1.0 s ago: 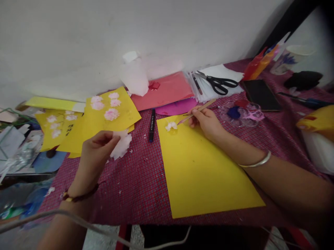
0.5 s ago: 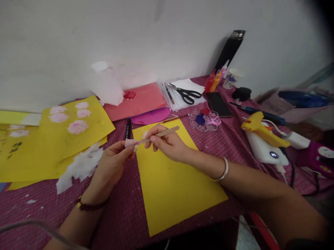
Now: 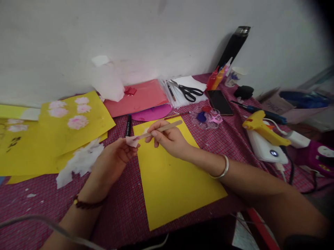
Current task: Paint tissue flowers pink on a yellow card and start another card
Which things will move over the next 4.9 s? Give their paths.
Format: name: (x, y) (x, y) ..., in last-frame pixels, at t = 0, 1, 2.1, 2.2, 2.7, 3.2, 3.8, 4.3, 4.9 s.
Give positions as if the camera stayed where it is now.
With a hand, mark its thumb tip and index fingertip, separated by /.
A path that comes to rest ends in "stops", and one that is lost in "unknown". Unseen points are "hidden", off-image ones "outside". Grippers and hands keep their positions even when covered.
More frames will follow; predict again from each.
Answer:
wooden stick with pink tip: (158, 131) (165, 110) (163, 119) (160, 121) (155, 124) (162, 121) (170, 116) stops
small white tissue square: (131, 142) (143, 121) (150, 130) (149, 131) (147, 131) hidden hidden hidden hidden
left hand: (129, 138)/(135, 140) (142, 124)/(143, 118) (148, 129)/(147, 131) (148, 127)/(146, 130) (137, 121)/(138, 123) unknown
right hand: (150, 132)/(149, 133) (162, 104)/(157, 110) (154, 121)/(155, 124) (153, 124)/(152, 126) (151, 126)/(150, 129) (156, 120)/(157, 125) (166, 112)/(167, 118) (164, 114)/(166, 119) (163, 114)/(165, 120)

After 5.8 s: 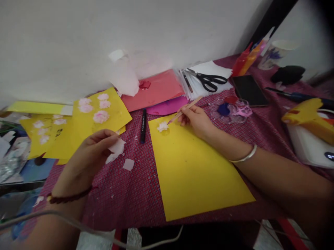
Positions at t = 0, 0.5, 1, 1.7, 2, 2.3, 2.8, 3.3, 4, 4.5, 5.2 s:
wooden stick with pink tip: (184, 110) (179, 115) (176, 117) (191, 95) (188, 100) (181, 107) (181, 105) (187, 105) (177, 111) (179, 112) (182, 113)
small white tissue square: (117, 147) (153, 131) (153, 132) (164, 107) (166, 112) (167, 113) (163, 111) (173, 116) (165, 124) (161, 126) hidden
left hand: (118, 139)/(115, 141) (154, 128)/(151, 127) (151, 130)/(150, 124) (165, 108)/(162, 105) (164, 118)/(168, 109) (168, 115)/(170, 110) (165, 112)/(165, 111) (166, 127)/(163, 129) (163, 124)/(159, 127) (162, 119)/(159, 127) (124, 151)/(123, 152)
right hand: (178, 104)/(180, 111) (172, 114)/(171, 117) (168, 118)/(168, 120) (182, 89)/(181, 97) (177, 94)/(179, 103) (176, 103)/(176, 107) (177, 100)/(179, 105) (184, 100)/(186, 106) (169, 112)/(172, 115) unknown

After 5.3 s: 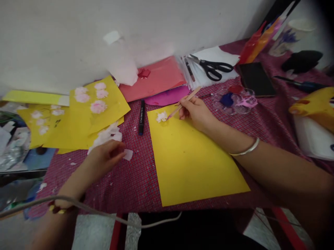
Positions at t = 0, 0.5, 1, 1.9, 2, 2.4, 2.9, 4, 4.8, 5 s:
wooden stick with pink tip: (183, 104) (183, 104) (182, 103) (174, 115) (173, 114) (171, 116) (172, 114) (177, 105) (176, 104) (172, 110)
small white tissue square: (128, 155) (128, 156) (130, 156) (126, 157) (125, 146) (145, 124) (146, 123) (154, 115) (160, 116) (159, 117)
left hand: (125, 151)/(125, 150) (130, 154)/(128, 153) (143, 129)/(137, 125) (131, 155)/(123, 159) (132, 147)/(126, 151) (151, 129)/(151, 130) (154, 127)/(151, 128) (153, 123)/(156, 116) (155, 116)/(157, 118) (155, 120)/(158, 119)
right hand: (178, 97)/(180, 105) (178, 97)/(181, 104) (177, 95)/(179, 103) (166, 113)/(165, 118) (166, 113)/(164, 118) (163, 118)/(161, 121) (164, 115)/(161, 118) (168, 100)/(168, 110) (165, 106)/(166, 113) (162, 114)/(162, 118)

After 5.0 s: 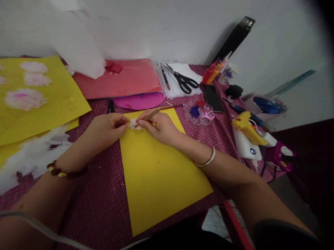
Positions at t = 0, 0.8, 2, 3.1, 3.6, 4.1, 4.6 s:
wooden stick with pink tip: (148, 117) (159, 109) (163, 109) (162, 108) (181, 92) (172, 93) (165, 102)
small white tissue square: hidden hidden (45, 148) (124, 120) (143, 98) (149, 103) (151, 104)
left hand: (127, 126)/(131, 124) (123, 133)/(128, 120) (35, 149)/(22, 154) (119, 118)/(116, 110) (143, 98)/(139, 98) (144, 111)/(151, 102) (147, 118)/(147, 115)
right hand: (137, 121)/(136, 125) (155, 101)/(155, 109) (156, 104)/(157, 110) (155, 104)/(151, 108) (167, 86)/(164, 89) (164, 87)/(165, 91) (168, 93)/(169, 99)

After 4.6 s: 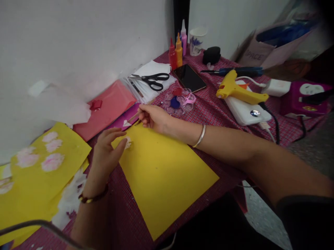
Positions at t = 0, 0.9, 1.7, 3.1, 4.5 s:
wooden stick with pink tip: (138, 115) (139, 117) (134, 122) (139, 121) (122, 134)
small white tissue square: (126, 124) (129, 134) (126, 141) hidden hidden
left hand: (127, 137)/(127, 134) (127, 141)/(130, 137) (126, 141)/(124, 143) (17, 173)/(23, 167) (111, 148)/(108, 147)
right hand: (138, 105)/(138, 111) (132, 114)/(136, 118) (128, 122)/(131, 125) (134, 115)/(138, 120) (112, 137)/(117, 138)

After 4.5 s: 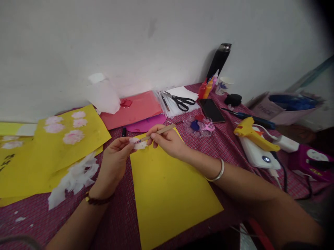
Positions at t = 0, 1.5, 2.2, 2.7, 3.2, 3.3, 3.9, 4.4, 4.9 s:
wooden stick with pink tip: (155, 134) (164, 123) (160, 127) (156, 128) (163, 126) (163, 127) (165, 127) (159, 128) (154, 136)
small white tissue square: (134, 142) (150, 129) (147, 142) (145, 143) hidden hidden hidden hidden hidden
small white tissue square: hidden hidden hidden hidden hidden hidden hidden (119, 144) (132, 145)
left hand: (137, 142)/(133, 140) (149, 130)/(146, 122) (145, 140)/(142, 143) (145, 141)/(142, 143) (144, 139)/(141, 141) (132, 137)/(132, 136) (102, 171)/(95, 175) (124, 146)/(122, 146) (138, 148)/(136, 146)
right hand: (148, 134)/(149, 136) (161, 119)/(162, 124) (155, 126)/(157, 130) (150, 128)/(152, 131) (161, 123)/(161, 126) (161, 123)/(160, 126) (162, 123)/(160, 127) (153, 126)/(154, 129) (145, 138)/(144, 139)

